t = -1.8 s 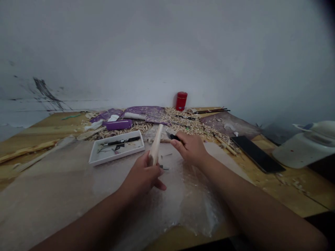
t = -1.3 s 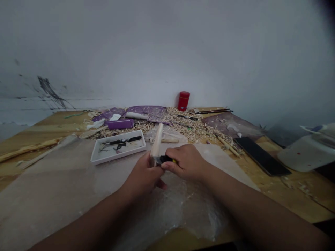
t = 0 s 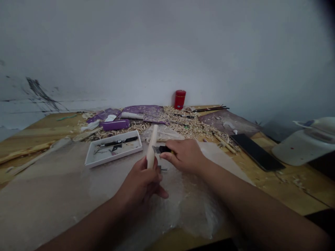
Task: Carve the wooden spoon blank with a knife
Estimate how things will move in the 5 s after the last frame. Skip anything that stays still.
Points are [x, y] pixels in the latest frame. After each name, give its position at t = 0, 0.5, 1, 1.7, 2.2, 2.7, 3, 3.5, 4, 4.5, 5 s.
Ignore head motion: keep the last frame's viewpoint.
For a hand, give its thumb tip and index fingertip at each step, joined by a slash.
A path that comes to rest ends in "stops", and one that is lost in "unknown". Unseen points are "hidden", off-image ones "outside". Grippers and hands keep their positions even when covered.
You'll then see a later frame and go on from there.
pale wooden spoon blank: [152, 147] [151, 146] [163, 157] [150, 145] [153, 151] [151, 148] [150, 147] [156, 152] [150, 147] [153, 149] [152, 147]
black and yellow utility knife: [166, 149] [161, 157] [189, 121] [162, 159] [177, 135] [163, 161] [162, 158] [176, 136] [167, 154] [164, 161] [162, 158]
left hand: [162, 175]/[157, 167] [161, 173]/[160, 168] [166, 189]/[160, 181] [163, 176]/[161, 171] [168, 176]/[162, 178] [161, 180]/[157, 180] [158, 178]/[154, 180] [167, 183]/[168, 183] [167, 171]/[164, 184] [163, 173]/[163, 163] [161, 171]/[162, 162]
right hand: [159, 158]/[167, 154] [157, 163]/[165, 159] [182, 125]/[186, 130] [156, 166]/[165, 160] [173, 138]/[178, 140] [158, 168]/[165, 161] [156, 166]/[165, 158] [174, 138]/[180, 140] [163, 162]/[170, 157] [160, 168]/[167, 161] [159, 163]/[167, 156]

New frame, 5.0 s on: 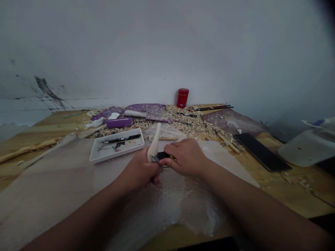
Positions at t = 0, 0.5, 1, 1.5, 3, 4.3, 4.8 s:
pale wooden spoon blank: [154, 144] [155, 146] [158, 149] [154, 151] [157, 148] [161, 155] [158, 158]
black and yellow utility knife: [164, 155] [171, 146] [171, 144] [171, 144] [168, 152] [175, 134] [171, 140]
left hand: [163, 168]/[164, 158] [167, 168]/[162, 164] [166, 177]/[162, 172] [158, 167]/[159, 163] [163, 166]/[164, 165] [167, 161]/[170, 169] [166, 161]/[164, 166]
right hand: [161, 160]/[169, 154] [167, 151]/[173, 150] [169, 146]/[175, 144] [168, 148]/[171, 150] [163, 156]/[170, 154] [172, 138]/[173, 139] [167, 145]/[173, 144]

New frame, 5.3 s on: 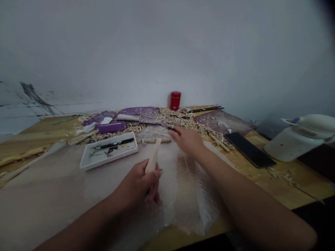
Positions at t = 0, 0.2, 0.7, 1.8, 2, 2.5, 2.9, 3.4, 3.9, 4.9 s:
pale wooden spoon blank: [152, 162] [147, 160] [148, 161] [150, 160] [143, 149] [137, 147] [149, 149] [157, 154] [148, 144] [146, 144]
black and yellow utility knife: [173, 130] [176, 129] [164, 141] [181, 125] [171, 134] [168, 139] [167, 142] [170, 139] [164, 142] [156, 155]
left hand: [160, 171]/[158, 176] [156, 166]/[155, 173] [156, 167]/[154, 176] [160, 168]/[158, 173] [147, 153]/[151, 163] [138, 144]/[137, 146] [140, 146]/[142, 147] [154, 156]/[162, 163] [152, 155]/[154, 158] [150, 161]/[152, 156]
right hand: [170, 132]/[175, 135] [173, 130]/[176, 134] [162, 142]/[169, 142] [176, 128]/[180, 131] [168, 136]/[174, 139] [163, 145]/[166, 142] [162, 147]/[164, 145] [167, 144]/[162, 137] [160, 147]/[161, 141] [151, 160]/[160, 154]

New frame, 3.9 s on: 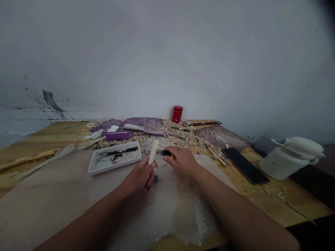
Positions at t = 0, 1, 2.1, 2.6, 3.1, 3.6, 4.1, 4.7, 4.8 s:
pale wooden spoon blank: [153, 154] [151, 153] [158, 156] [145, 155] [149, 153] [153, 155] stops
black and yellow utility knife: [167, 153] [159, 165] [174, 149] [163, 166] [167, 159] [164, 160] [162, 163] [161, 166] [160, 166]
left hand: [157, 164]/[157, 167] [154, 170]/[155, 165] [153, 161]/[156, 163] [157, 163]/[155, 160] [153, 161]/[154, 160] [153, 169]/[155, 163] [160, 175]/[160, 158] [160, 175]/[160, 165] [159, 176]/[161, 166]
right hand: [164, 158]/[164, 152] [155, 169]/[163, 164] [171, 154]/[168, 147] [156, 172]/[158, 167] [160, 165]/[163, 157] [159, 166]/[160, 160] [158, 168]/[157, 159] [156, 172]/[160, 168] [155, 172]/[160, 168]

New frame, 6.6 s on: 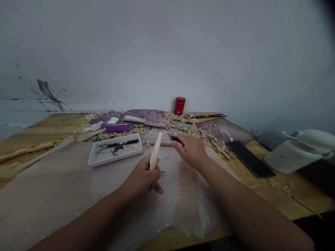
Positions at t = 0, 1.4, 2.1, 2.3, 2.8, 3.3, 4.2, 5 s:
black and yellow utility knife: [177, 139] [161, 161] [162, 158] [170, 143] [161, 160] [184, 129] [177, 139] [176, 138]
left hand: [163, 175]/[158, 168] [160, 175]/[159, 164] [159, 174]/[160, 162] [162, 176]/[157, 168] [158, 168]/[159, 158] [163, 175]/[157, 168] [160, 173]/[157, 169] [161, 170]/[160, 169]
right hand: [170, 143]/[176, 144] [158, 162]/[164, 159] [156, 164]/[164, 161] [167, 145]/[174, 144] [156, 168]/[163, 163] [177, 134]/[182, 137] [172, 142]/[177, 144] [172, 141]/[177, 143]

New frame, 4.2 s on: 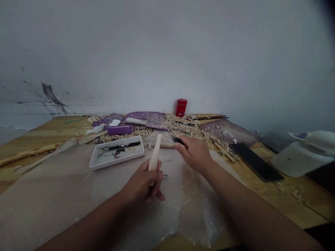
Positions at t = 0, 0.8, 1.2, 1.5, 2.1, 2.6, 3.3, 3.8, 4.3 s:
pale wooden spoon blank: [155, 154] [156, 156] [154, 151] [161, 158] [156, 150] [156, 151] [156, 152] [156, 152] [154, 149]
black and yellow utility knife: [179, 141] [178, 140] [163, 163] [180, 136] [165, 161] [166, 151] [165, 162] [166, 151] [167, 158]
left hand: [163, 176]/[160, 173] [164, 173]/[162, 172] [163, 176]/[165, 172] [164, 184]/[163, 175] [169, 168]/[166, 161] [165, 175]/[163, 169] [166, 173]/[165, 169] [166, 176]/[164, 171] [165, 167]/[162, 161]
right hand: [174, 144]/[180, 146] [175, 143]/[180, 145] [158, 170]/[165, 166] [174, 142]/[179, 145] [160, 166]/[167, 163] [168, 151]/[175, 150] [160, 167]/[167, 164] [169, 150]/[176, 149] [162, 163]/[170, 161]

